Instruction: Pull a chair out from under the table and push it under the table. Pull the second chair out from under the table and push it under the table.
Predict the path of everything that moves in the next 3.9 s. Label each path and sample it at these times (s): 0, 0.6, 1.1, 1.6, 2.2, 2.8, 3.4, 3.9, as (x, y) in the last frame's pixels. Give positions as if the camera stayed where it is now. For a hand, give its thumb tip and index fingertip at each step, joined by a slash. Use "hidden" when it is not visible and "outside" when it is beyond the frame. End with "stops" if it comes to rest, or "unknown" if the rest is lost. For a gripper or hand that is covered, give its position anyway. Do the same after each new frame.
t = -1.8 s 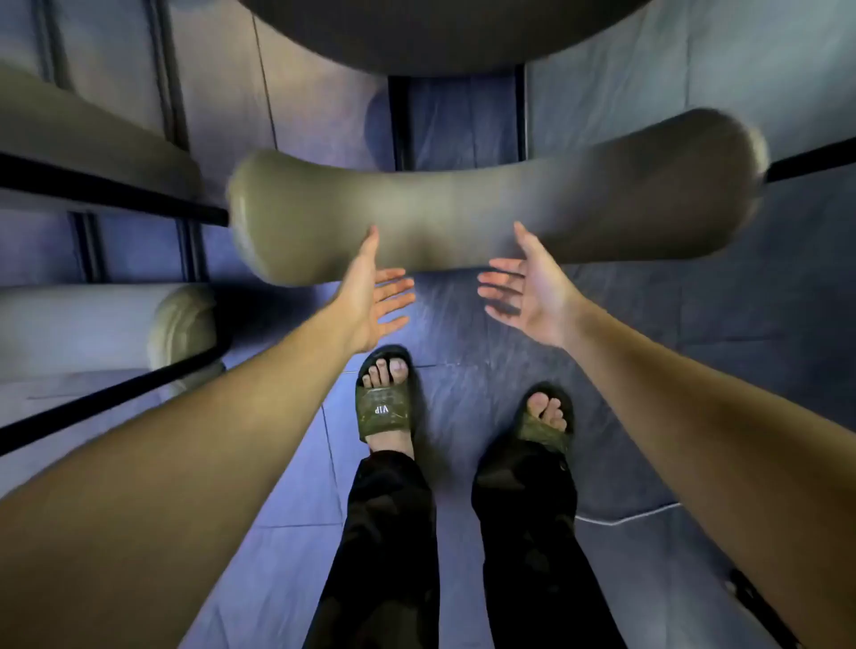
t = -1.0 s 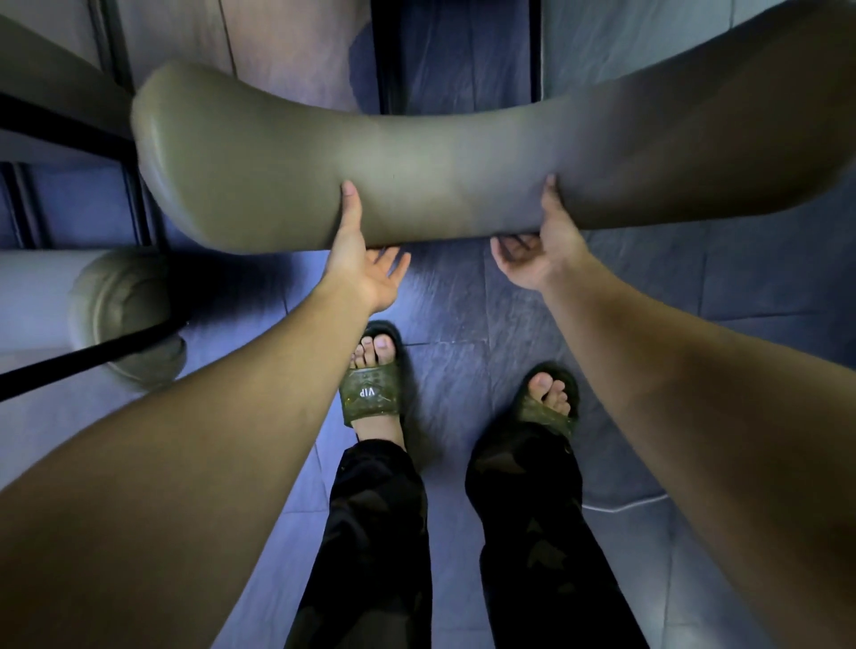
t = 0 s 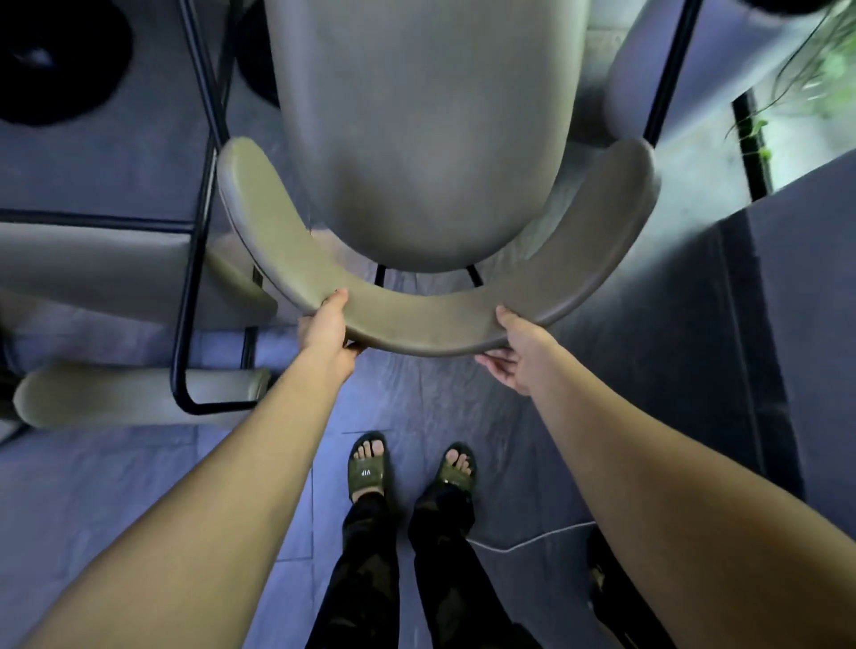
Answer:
beige padded chair with black metal frame: (428, 187) (445, 151) (447, 124) (441, 49) (442, 26) (390, 60) stops
left hand: (352, 290)/(334, 297) (351, 249)/(350, 252) (358, 175)/(350, 185) (363, 72)/(355, 90) (364, 20)/(350, 54) outside outside (49, 383)/(59, 393)
right hand: (488, 309)/(491, 335) (522, 283)/(520, 309) (537, 199)/(532, 225) (546, 90)/(535, 117) (545, 52)/(531, 87) (289, 97)/(273, 146) outside (127, 393)/(120, 410)

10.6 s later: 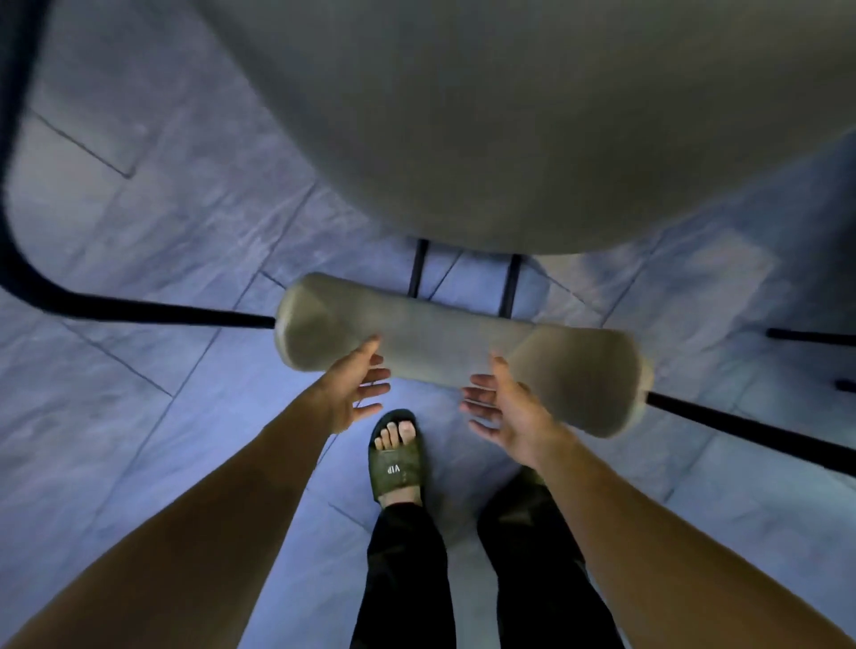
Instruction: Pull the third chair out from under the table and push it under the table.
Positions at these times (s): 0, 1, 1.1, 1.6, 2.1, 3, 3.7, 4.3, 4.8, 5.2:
beige padded chair with black metal frame: (495, 161) (454, 347) (457, 349) (518, 171) outside hidden outside outside outside outside
left hand: (381, 335)/(390, 362) (394, 340)/(399, 356) (394, 340)/(399, 356) (386, 341)/(390, 361) (314, 243)/(309, 290) unknown
right hand: (489, 355)/(464, 381) (479, 359)/(463, 373) (482, 360)/(466, 378) (513, 369)/(493, 401) (657, 361)/(620, 425) unknown

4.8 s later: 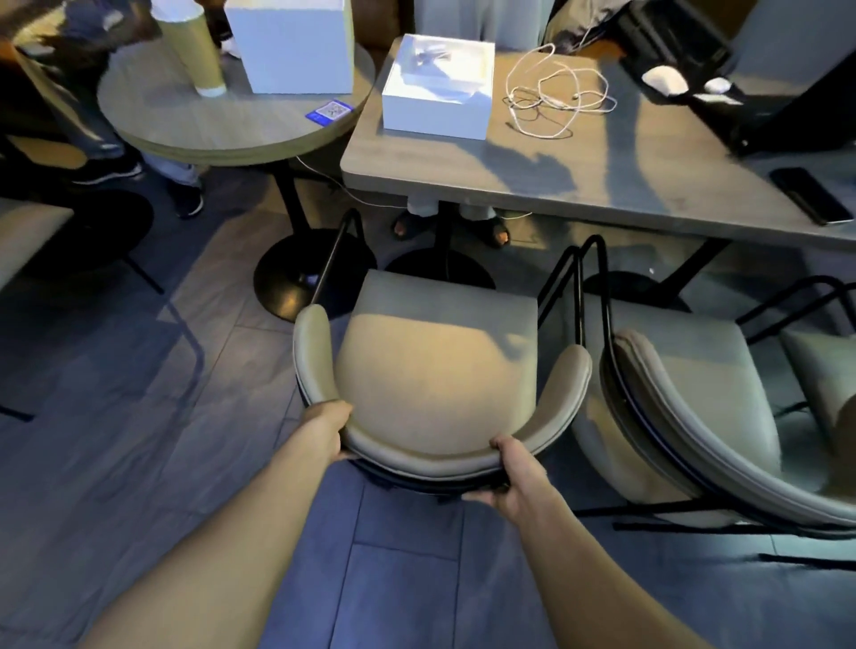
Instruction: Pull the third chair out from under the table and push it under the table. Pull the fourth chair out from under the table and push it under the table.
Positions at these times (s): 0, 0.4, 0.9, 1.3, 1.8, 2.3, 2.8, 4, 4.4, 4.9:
beige padded chair with black metal frame: (689, 408) (689, 408) (689, 408) (689, 408) (689, 408) (689, 408) (686, 407) (689, 399) (698, 391) (732, 379)
beige padded chair with black metal frame: (439, 375) (443, 355) (445, 346) (436, 343) (433, 339) (429, 342) stops
left hand: (356, 407)/(350, 410) (368, 373)/(362, 383) (370, 369)/(368, 373) (354, 369)/(351, 370) (355, 360)/(350, 366) (532, 373)/(528, 420) (773, 384)/(739, 417) (681, 404)/(658, 413) (675, 387)/(649, 399) (580, 333)/(557, 326)
right hand: (481, 438)/(488, 446) (487, 407)/(500, 419) (494, 392)/(512, 406) (478, 392)/(501, 409) (474, 380)/(495, 404) (733, 408)/(712, 439) outside (845, 470)/(834, 474) (828, 461)/(827, 470) (705, 375)/(717, 384)

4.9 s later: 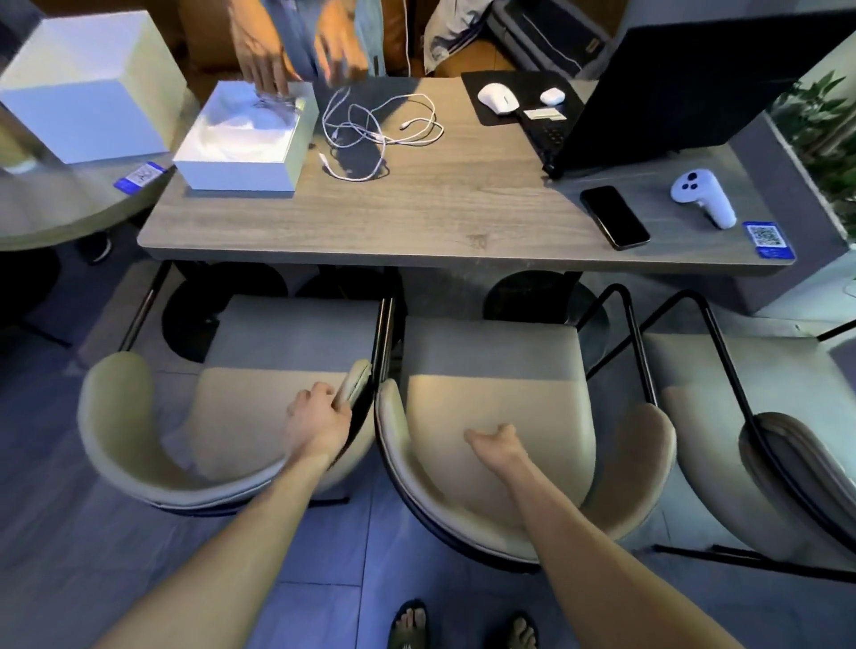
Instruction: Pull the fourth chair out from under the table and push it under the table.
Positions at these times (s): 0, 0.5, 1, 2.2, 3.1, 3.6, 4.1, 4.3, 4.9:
beige padded chair with black metal frame: (756, 435) (756, 435) (756, 435) (756, 435) (756, 435) (749, 437) (727, 451) (716, 449) (686, 441)
beige padded chair with black metal frame: (267, 395) (273, 397) (271, 411) (288, 377) stops
left hand: (344, 401)/(332, 393) (323, 448)/(331, 401) (315, 470)/(335, 418) (481, 429)/(477, 437) outside outside/(824, 465) (829, 496)/(781, 482) (824, 499)/(771, 480) (766, 483)/(725, 471)
right hand: (465, 431)/(499, 430) (372, 461)/(405, 418) (376, 459)/(405, 417) (563, 452)/(554, 456) outside outside outside outside outside

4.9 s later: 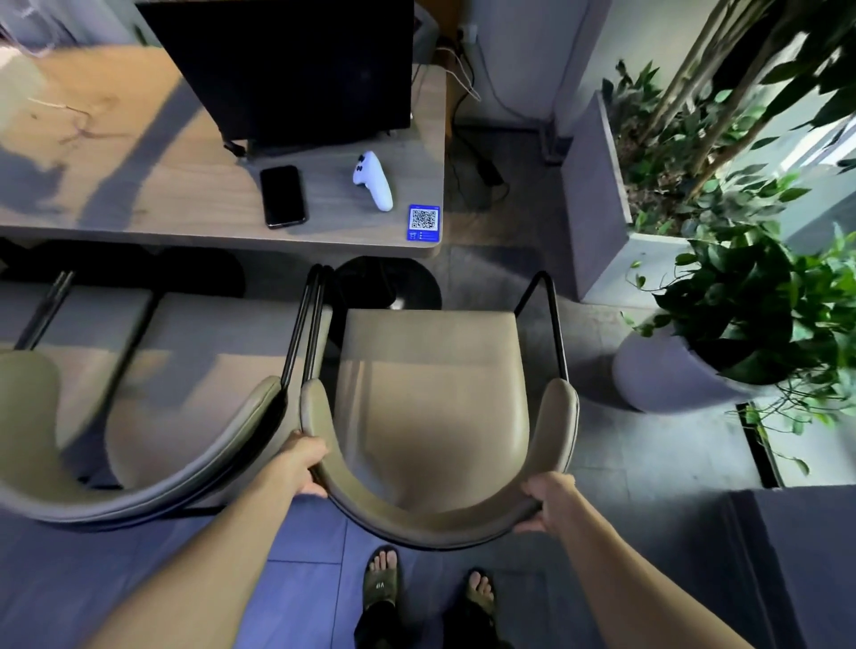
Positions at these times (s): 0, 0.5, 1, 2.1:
left hand: (327, 450)/(317, 439) (322, 447)/(310, 439) (256, 425)/(255, 435) (243, 427)/(238, 419)
right hand: (513, 502)/(534, 489) (506, 497)/(532, 486) (489, 483)/(525, 457) (287, 475)/(314, 432)

